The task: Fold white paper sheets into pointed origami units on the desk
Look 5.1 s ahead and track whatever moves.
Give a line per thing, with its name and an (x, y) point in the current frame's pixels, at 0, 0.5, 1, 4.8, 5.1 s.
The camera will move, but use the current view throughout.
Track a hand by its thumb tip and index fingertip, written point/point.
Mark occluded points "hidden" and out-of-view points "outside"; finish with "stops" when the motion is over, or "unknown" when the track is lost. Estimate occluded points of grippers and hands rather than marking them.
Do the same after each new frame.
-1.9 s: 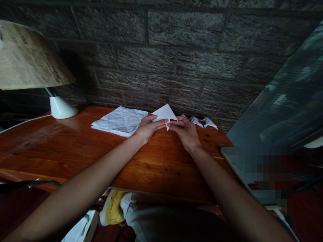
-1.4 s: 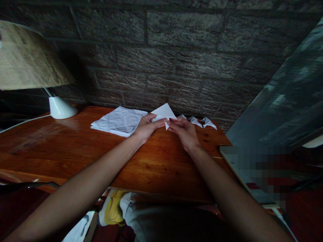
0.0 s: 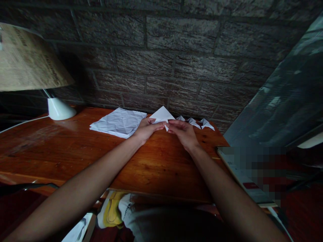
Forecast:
white folded origami paper: (163, 115) (163, 114) (165, 116) (169, 119) (172, 117)
right hand: (166, 124)/(167, 123) (167, 123)/(167, 128) (167, 123)/(168, 128) (169, 126)/(167, 125) (173, 126)/(173, 127)

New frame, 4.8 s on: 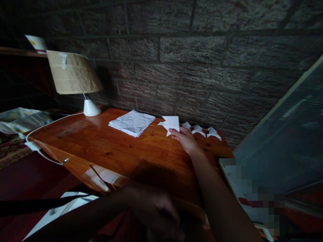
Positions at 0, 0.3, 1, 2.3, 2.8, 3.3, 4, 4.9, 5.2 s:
white folded origami paper: (171, 124) (173, 122) (173, 125) (166, 130) (167, 134) (167, 135) (165, 135) (167, 133) (168, 134)

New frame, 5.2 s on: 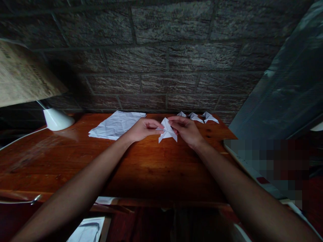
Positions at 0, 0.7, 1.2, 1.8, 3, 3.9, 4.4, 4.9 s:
white folded origami paper: (168, 130) (160, 130) (161, 127) (161, 119) stops
left hand: (163, 133)/(164, 129) (163, 125)/(164, 119) (163, 128)/(164, 119) (162, 125)/(157, 109) (164, 121)/(161, 112) (165, 122)/(161, 121) (165, 122)/(164, 120) (166, 121)/(165, 118)
right hand: (168, 122)/(167, 120) (165, 126)/(164, 127) (165, 124)/(167, 123) (164, 123)/(168, 122) (162, 123)/(165, 123) (165, 123)/(165, 122) (168, 121)/(166, 121) (168, 120)/(167, 118)

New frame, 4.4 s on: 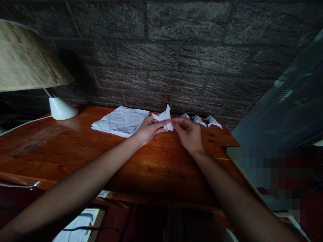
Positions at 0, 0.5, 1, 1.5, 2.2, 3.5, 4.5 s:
white folded origami paper: (165, 118) (166, 117) (164, 118) (165, 118) (164, 118) (167, 120) (178, 120)
left hand: (170, 121)/(168, 119) (171, 121)/(169, 118) (170, 122)/(167, 116) (171, 122)/(168, 117) (170, 121)/(167, 116) (171, 127)/(169, 121) (170, 128)/(171, 110)
right hand: (172, 121)/(170, 120) (172, 120)/(172, 118) (173, 119)/(170, 115) (171, 121)/(170, 122) (170, 120)/(171, 117) (172, 121)/(171, 121) (180, 120)/(183, 117)

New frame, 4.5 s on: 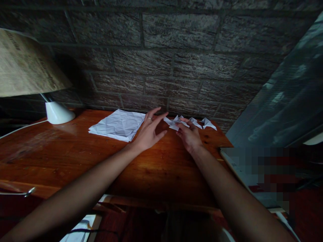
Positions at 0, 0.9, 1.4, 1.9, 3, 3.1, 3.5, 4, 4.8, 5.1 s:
white folded origami paper: (174, 123) (166, 126) (168, 127) (167, 126) (166, 125) (165, 125) (165, 125) (167, 126) stops
left hand: (166, 130)/(167, 114) (166, 124)/(163, 117) (166, 124)/(163, 117) (166, 125)/(163, 120) (165, 124)/(162, 119) (165, 123)/(161, 119) (165, 124)/(161, 119) (166, 127)/(165, 117) (164, 123)/(162, 118) (164, 123)/(162, 119)
right hand: (175, 123)/(179, 120) (168, 126)/(170, 129) (168, 125)/(169, 128) (168, 123)/(170, 127) (170, 123)/(171, 122) (170, 123)/(171, 121) (168, 125)/(169, 125) (170, 124)/(171, 124) stops

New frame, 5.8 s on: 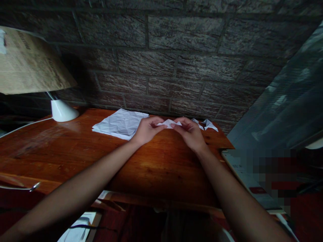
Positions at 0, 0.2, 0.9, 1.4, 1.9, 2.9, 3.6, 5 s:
white folded origami paper: (169, 124) (167, 121) (171, 117) (168, 117) (167, 117) (165, 117) (171, 114) (174, 116)
left hand: (169, 127)/(166, 124) (165, 123)/(164, 124) (168, 124)/(168, 118) (167, 121)/(165, 118) (166, 121)/(162, 118) (165, 119)/(165, 118) (166, 122)/(166, 120) (173, 127)/(171, 119)
right hand: (171, 125)/(173, 123) (174, 123)/(174, 118) (173, 122)/(175, 121) (171, 124)/(171, 121) (170, 126)/(168, 121) (167, 129)/(161, 121) (172, 122)/(171, 118) (173, 121)/(186, 109)

